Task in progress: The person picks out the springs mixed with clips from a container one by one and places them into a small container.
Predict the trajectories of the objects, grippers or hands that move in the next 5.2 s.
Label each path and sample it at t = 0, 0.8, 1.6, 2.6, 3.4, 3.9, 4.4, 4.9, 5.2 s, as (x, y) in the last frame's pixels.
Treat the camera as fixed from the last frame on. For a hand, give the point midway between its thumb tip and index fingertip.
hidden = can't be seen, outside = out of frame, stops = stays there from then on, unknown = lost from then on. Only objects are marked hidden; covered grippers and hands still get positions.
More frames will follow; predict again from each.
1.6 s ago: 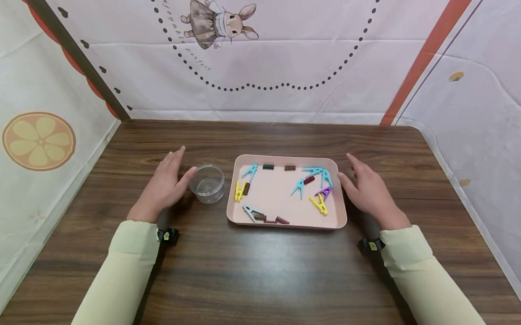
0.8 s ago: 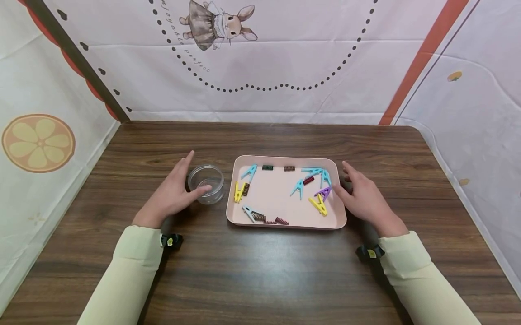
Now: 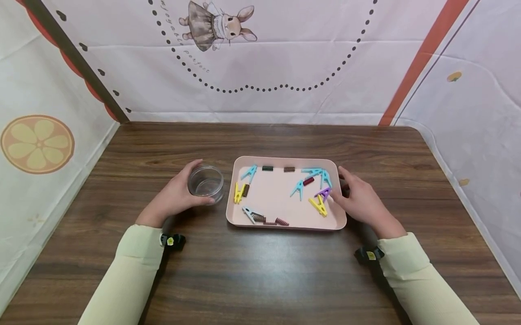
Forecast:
right hand: (332, 181) (333, 177) (334, 176) (317, 183) (297, 192) (287, 200) (282, 210) (280, 216) (277, 218)

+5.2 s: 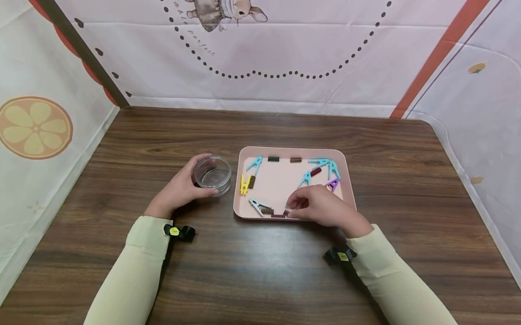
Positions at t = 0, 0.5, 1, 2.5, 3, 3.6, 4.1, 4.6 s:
dark red spring: (288, 213) (290, 209) (290, 203) (256, 175) (238, 172) (224, 170) (221, 170) hidden
right hand: (284, 213) (283, 214) (284, 210) (246, 178) (227, 174) (211, 172) stops

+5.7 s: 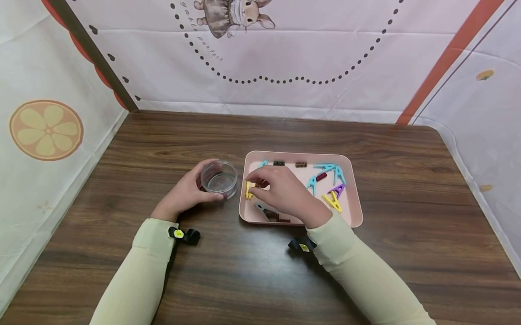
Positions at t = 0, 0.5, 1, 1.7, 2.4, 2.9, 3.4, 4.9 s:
dark brown spring: (272, 215) (272, 215) (272, 215) (271, 213) (274, 209) (275, 209) (275, 207) (265, 189)
right hand: (245, 186) (253, 193) (257, 202) (263, 216) (266, 216) (269, 215) (270, 214) (258, 192)

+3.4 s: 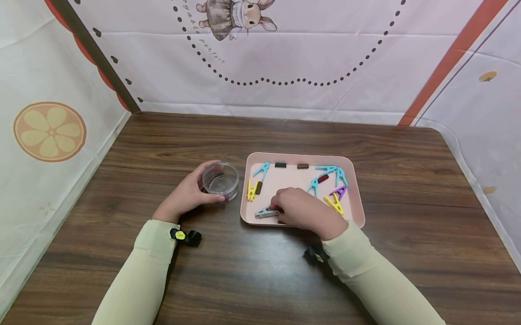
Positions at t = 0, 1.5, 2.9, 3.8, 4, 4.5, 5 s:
dark brown spring: (277, 209) (267, 191) (242, 178) (230, 175) (229, 175) hidden hidden
right hand: (271, 216) (259, 193) (234, 179) (221, 176) stops

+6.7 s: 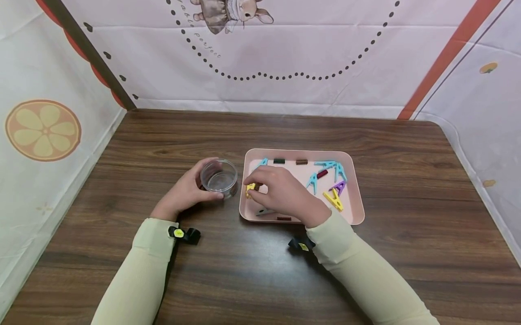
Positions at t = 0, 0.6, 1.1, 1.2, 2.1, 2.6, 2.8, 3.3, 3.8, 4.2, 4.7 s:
dark red spring: (284, 218) (284, 218) (284, 218) (284, 218) (284, 218) (281, 218) (282, 218) (282, 217) (283, 215) (288, 209) (290, 204)
right hand: (243, 188) (253, 195) (260, 199) (261, 199) (271, 212) (273, 218) (275, 219) (275, 220) (276, 220) (279, 218) (282, 211)

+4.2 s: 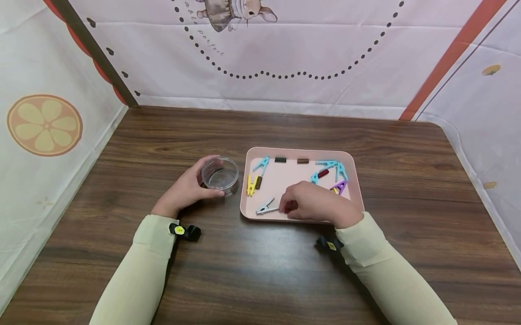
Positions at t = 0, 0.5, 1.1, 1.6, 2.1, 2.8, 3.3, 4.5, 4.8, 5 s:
dark red spring: (289, 208) (291, 203) (289, 197) (283, 191) (278, 187) (266, 183) (259, 179) (241, 175) (235, 174) (233, 173)
right hand: (280, 216) (283, 210) (278, 202) (273, 194) (267, 190) (257, 186) (250, 182) (230, 178) (225, 176) (222, 175)

